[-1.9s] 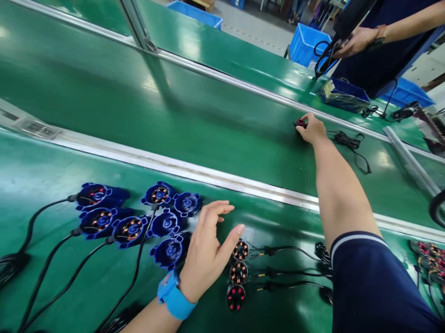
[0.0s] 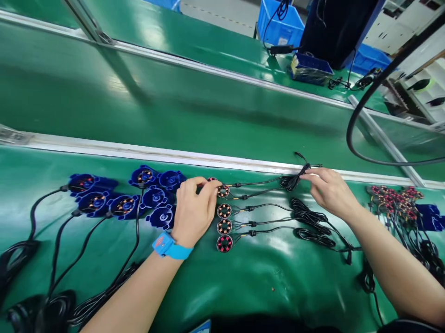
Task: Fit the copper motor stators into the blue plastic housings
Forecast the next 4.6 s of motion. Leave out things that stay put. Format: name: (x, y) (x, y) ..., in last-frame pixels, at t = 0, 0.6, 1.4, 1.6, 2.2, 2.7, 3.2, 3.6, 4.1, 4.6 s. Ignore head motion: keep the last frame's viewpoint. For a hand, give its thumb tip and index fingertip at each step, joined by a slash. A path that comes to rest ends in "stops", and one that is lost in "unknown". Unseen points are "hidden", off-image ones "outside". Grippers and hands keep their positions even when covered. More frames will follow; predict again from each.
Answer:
red and copper motor stator with black cable: (212, 182) (213, 179) (233, 173) (233, 173) (233, 173) (233, 173) (228, 180) (225, 182) (225, 183) (224, 186)
copper motor stator with black cable: (223, 191) (223, 188) (227, 194) (227, 193) (227, 195) (229, 199) stops
left hand: (213, 191)/(217, 185) (210, 186)/(213, 181) (220, 198)/(226, 195) (223, 199)/(225, 197) (221, 201)/(228, 192) (222, 201)/(227, 202) (221, 188)/(225, 182) (223, 188)/(225, 185) (223, 190)/(226, 182) (227, 192)/(225, 188)
right hand: (312, 184)/(300, 176) (312, 195)/(306, 191) (314, 186)/(311, 178) (279, 195)/(273, 184) (239, 193)/(237, 194) (246, 188)/(241, 186) (240, 189)/(225, 175) (239, 189)/(235, 182) (241, 187)/(236, 169) (266, 180)/(260, 168)

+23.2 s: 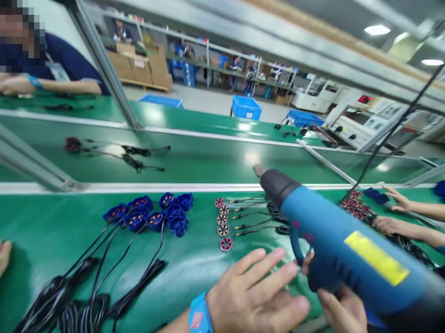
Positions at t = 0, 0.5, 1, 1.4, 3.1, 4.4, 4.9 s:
bunch of blue housings with stators and black cables: (139, 214) (139, 214) (139, 214) (139, 214) (139, 214) (137, 236) (148, 259)
left hand: (288, 296)/(306, 302) (249, 268)/(259, 256) (249, 264)/(256, 250) (245, 252)/(244, 245) (267, 289)/(265, 265) outside/(154, 297) (144, 297)/(135, 243)

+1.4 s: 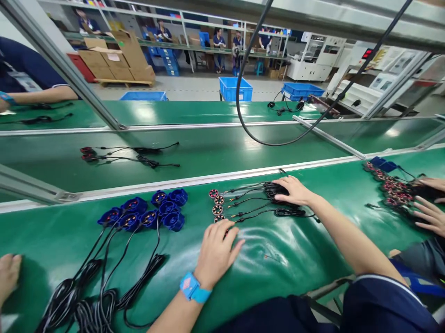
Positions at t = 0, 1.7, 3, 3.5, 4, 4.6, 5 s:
bunch of blue housings with stators and black cables: (133, 215) (133, 215) (129, 238) (147, 256) (208, 264) (281, 220) (312, 184)
left hand: (241, 239)/(238, 232) (267, 269)/(262, 248) outside/(153, 291) (145, 290)/(127, 244) (208, 329)/(222, 285) (289, 261)/(297, 228) (301, 237)/(298, 203)
right hand: (276, 199)/(272, 182) (309, 204)/(307, 187) (164, 313)/(168, 259) (213, 296)/(184, 295) (282, 287)/(258, 286) (341, 246)/(322, 235) (340, 213)/(341, 200)

